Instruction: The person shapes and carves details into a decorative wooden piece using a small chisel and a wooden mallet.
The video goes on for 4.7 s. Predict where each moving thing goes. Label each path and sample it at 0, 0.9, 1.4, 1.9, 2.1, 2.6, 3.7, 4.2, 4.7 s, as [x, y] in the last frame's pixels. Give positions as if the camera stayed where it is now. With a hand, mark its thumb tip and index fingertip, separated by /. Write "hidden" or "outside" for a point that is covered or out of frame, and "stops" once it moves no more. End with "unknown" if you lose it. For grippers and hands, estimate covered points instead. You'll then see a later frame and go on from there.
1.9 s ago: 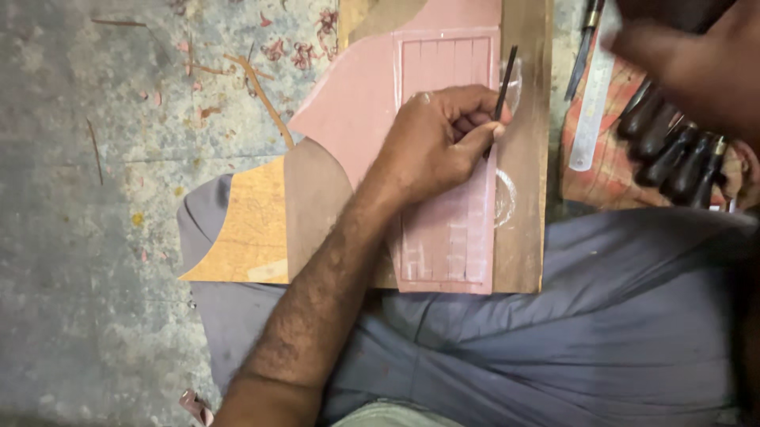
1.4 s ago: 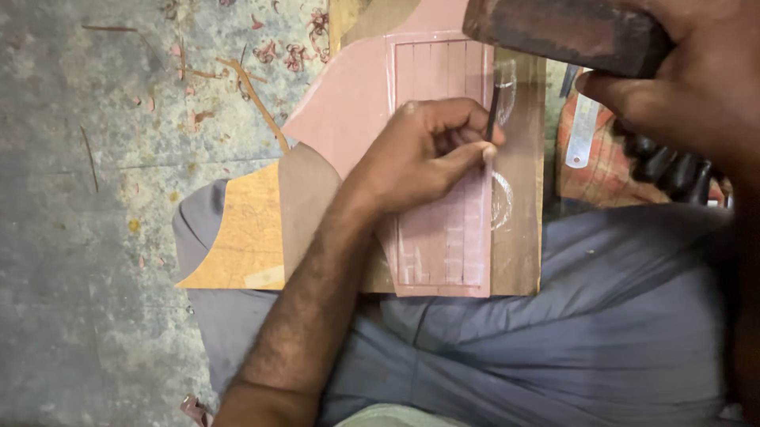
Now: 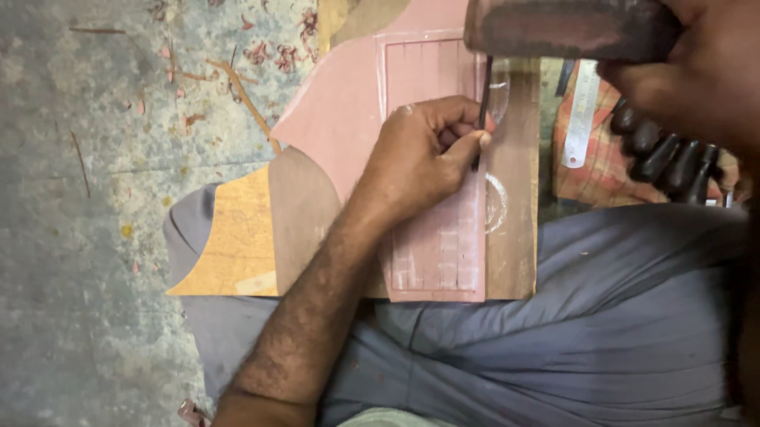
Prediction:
thin dark metal chisel: [482, 113] [481, 109] [488, 118] [490, 120] [491, 119] [495, 116] [494, 133] [165, 89] [165, 174]
dark wooden block mallet: [576, 26] [646, 18] [670, 17] [581, 34] [578, 37] [674, 35] [605, 62] [605, 49] [501, 43]
left hand: [484, 136]/[490, 132] [482, 139]/[489, 121] [488, 144]/[494, 127] [489, 144]/[493, 129] [489, 145]/[495, 133] [491, 148]/[498, 138] [493, 158]/[497, 148] [191, 100]/[190, 89] [178, 181]/[184, 173]
right hand: [606, 43]/[620, 34] [625, 69]/[638, 68] [618, 55]/[628, 30] [599, 59]/[605, 18] [611, 69]/[604, 11] [615, 73]/[623, 40] [626, 123]/[637, 41] [602, 123]/[623, 44] [500, 113]/[535, 42]

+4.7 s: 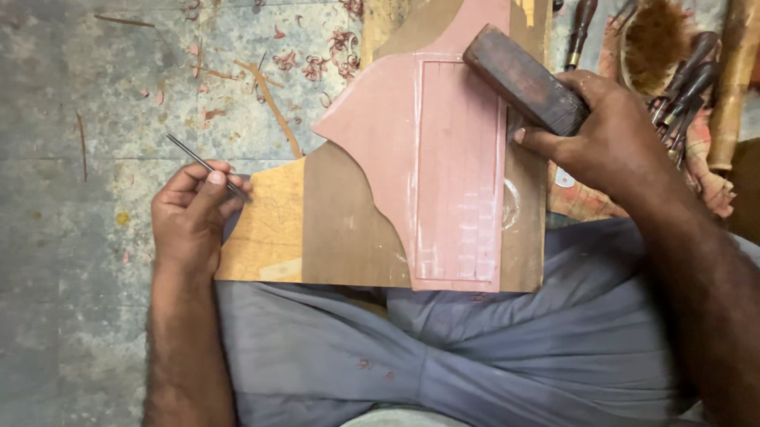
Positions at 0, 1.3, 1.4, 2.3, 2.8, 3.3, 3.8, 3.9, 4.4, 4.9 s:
thin dark metal chisel: [208, 167] [406, 213] [424, 217] [501, 338] [476, 187] [493, 128] [499, 130] [498, 129] [500, 132] [504, 136]
dark wooden block mallet: [530, 83] [538, 66] [541, 67] [582, 82] [604, 91] hidden hidden hidden hidden hidden
left hand: [220, 175]/[225, 168] [335, 209]/[334, 202] [419, 231]/[417, 206] [494, 352]/[482, 341] [476, 206]/[470, 216] [499, 148]/[504, 124] [502, 150]/[509, 130] [501, 148]/[507, 130] [501, 155]/[508, 138] [502, 163]/[508, 151]
right hand: [526, 140]/[556, 86] [526, 120]/[559, 73] [529, 118]/[567, 66] [556, 100]/[571, 98] [583, 114]/[590, 106] [596, 91]/[594, 89] [587, 95]/[584, 95] stops

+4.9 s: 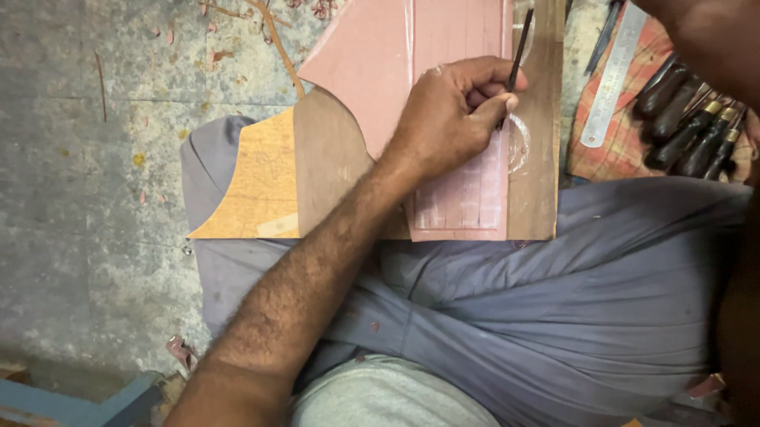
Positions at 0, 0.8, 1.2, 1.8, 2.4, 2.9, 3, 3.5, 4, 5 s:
thin dark metal chisel: [515, 69] [515, 75] [515, 98] [490, 80] [508, 69] [510, 76] [508, 89] [506, 84] [508, 89] [500, 123]
dark wooden block mallet: hidden hidden [585, 14] [653, 14] [632, 13] [687, 7] [583, 13] [656, 15] [631, 14] [581, 12]
left hand: [512, 101]/[519, 88] [514, 109]/[520, 97] [515, 115]/[521, 104] [496, 104]/[504, 88] [506, 102]/[511, 86] [506, 108]/[510, 96] [508, 113]/[511, 100] [505, 113]/[509, 102] [505, 118]/[511, 108] [502, 141]/[508, 132]
right hand: [629, 18]/[625, 15] [626, 31]/[627, 28] [628, 34]/outside [634, 40]/[650, 13] [650, 52]/[655, 62] [631, 16]/[635, 39] [606, 43]/[637, 24] [609, 34]/[628, 30] [617, 24]/[628, 22] [612, 60]/[632, 8]

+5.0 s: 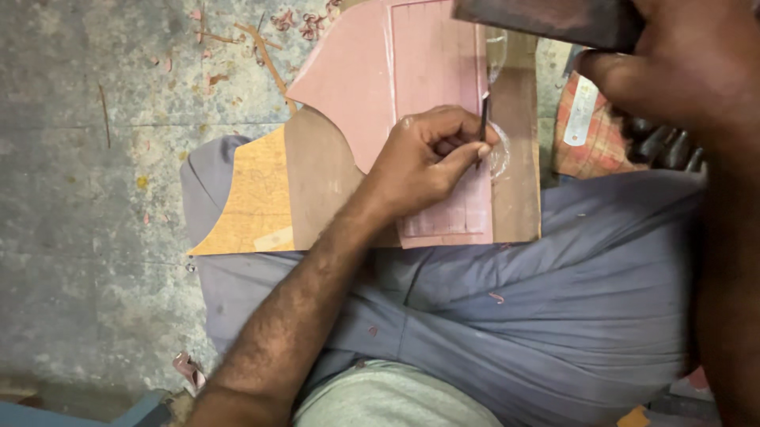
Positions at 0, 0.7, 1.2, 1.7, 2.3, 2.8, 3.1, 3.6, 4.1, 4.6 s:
thin dark metal chisel: [483, 128] [477, 104] [484, 108] [506, 103] [477, 94] [491, 99] [494, 99] [489, 103] [487, 110] [491, 183]
dark wooden block mallet: [556, 17] [677, 3] [556, 23] [566, 24] hidden hidden hidden [568, 31] [539, 40] [537, 65]
left hand: [486, 146]/[492, 137] [483, 124]/[488, 107] [485, 130]/[490, 119] [501, 130]/[506, 116] [490, 120]/[496, 106] [492, 124]/[497, 109] [493, 127]/[498, 116] [492, 131]/[497, 123] [489, 137]/[495, 127] [478, 194]/[487, 178]
right hand: [590, 61]/[604, 9] [619, 36]/[624, 42] [590, 38]/[604, 40] [600, 47]/[600, 27] [602, 47]/[607, 41] [606, 43]/[613, 37] [593, 46]/[600, 46] [588, 44]/[594, 55] [582, 57]/[595, 31] [577, 102]/[553, 34]

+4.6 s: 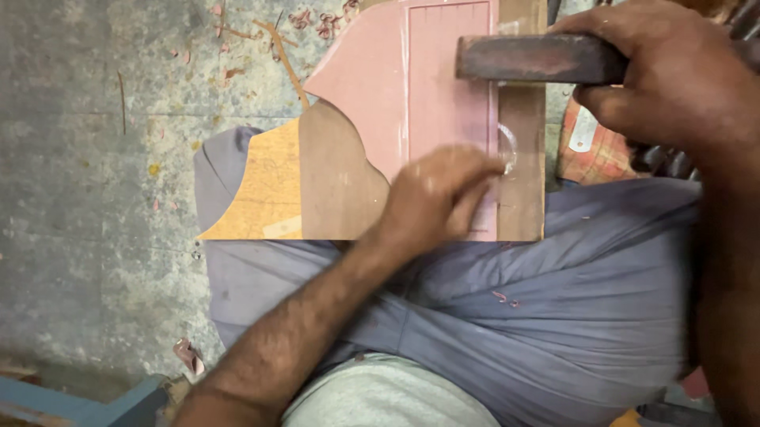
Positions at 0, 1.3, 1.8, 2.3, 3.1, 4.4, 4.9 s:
thin dark metal chisel: [499, 173] [491, 91] [495, 101] [495, 99] [503, 111] [487, 111] [495, 111]
dark wooden block mallet: [546, 59] hidden [552, 35] hidden hidden [644, 62] [571, 58]
left hand: [486, 185]/[495, 168] [495, 115]/[497, 97] [497, 123]/[500, 112] [499, 128]/[502, 120] [501, 136]/[508, 127] [493, 134]/[495, 123] [495, 136]/[500, 124]
right hand: [585, 96]/[563, 29] [633, 41]/[639, 40] [617, 53]/[631, 60] unknown

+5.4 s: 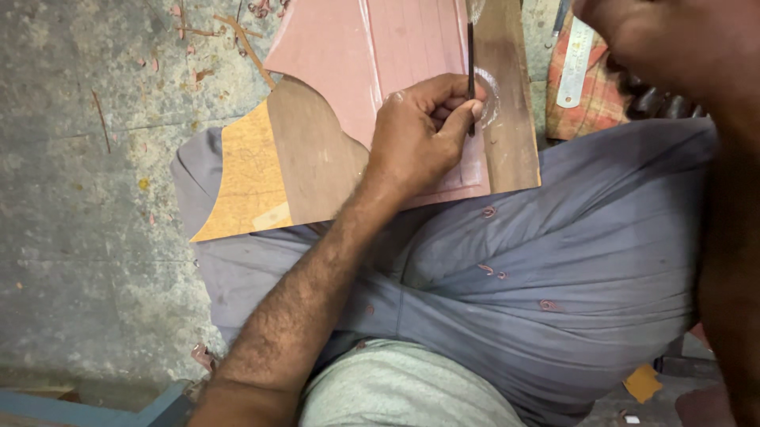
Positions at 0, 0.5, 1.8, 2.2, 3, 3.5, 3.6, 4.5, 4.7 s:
thin dark metal chisel: [471, 79] [468, 82] [469, 90] [474, 93] [472, 104] [471, 112] [479, 110] [474, 129] [477, 129]
dark wooden block mallet: hidden hidden [561, 15] hidden hidden [627, 22] [676, 31] [577, 42] [609, 35]
left hand: [477, 108]/[480, 98] [474, 110]/[477, 103] [476, 115]/[477, 105] [478, 118]/[480, 109] [475, 128]/[478, 120] [476, 134]/[477, 123] [477, 136]/[477, 125] [477, 146]/[478, 135] [478, 147]/[478, 137]
right hand: [592, 33]/[611, 63] [598, 23]/[607, 49] [600, 32]/[615, 36] [605, 26]/[615, 41] [627, 33]/[625, 38] [622, 49]/[637, 40] [622, 34]/[623, 38] [625, 47]/[633, 32] [630, 79]/[621, 58]

